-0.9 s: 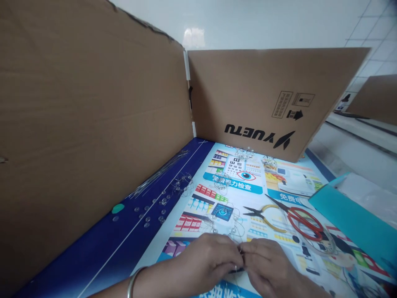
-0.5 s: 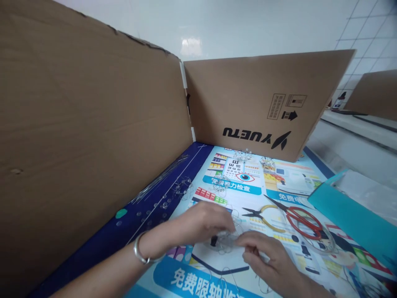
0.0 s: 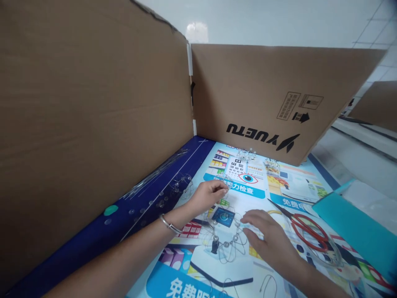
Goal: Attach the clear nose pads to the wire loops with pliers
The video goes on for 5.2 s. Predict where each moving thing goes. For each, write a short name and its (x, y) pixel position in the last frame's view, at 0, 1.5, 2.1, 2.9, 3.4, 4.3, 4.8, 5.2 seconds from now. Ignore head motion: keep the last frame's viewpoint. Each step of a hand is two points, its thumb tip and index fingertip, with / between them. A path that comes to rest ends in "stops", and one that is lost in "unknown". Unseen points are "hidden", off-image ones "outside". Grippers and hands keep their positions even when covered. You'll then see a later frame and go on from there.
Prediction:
yellow-handled pliers: (272, 214) (272, 214) (272, 214) (272, 214) (272, 214) (272, 214) (266, 222) (261, 217)
left hand: (228, 190)/(229, 192) (228, 196)/(230, 197) (227, 201)/(233, 207) (229, 208)/(232, 210) (229, 206)/(233, 210) stops
right hand: (247, 229)/(242, 223) (234, 218)/(226, 214) (235, 213)/(233, 209) (237, 210)/(236, 214) (235, 212)/(235, 216) (253, 204)/(250, 207) (280, 237)/(265, 214) (278, 232)/(266, 220)

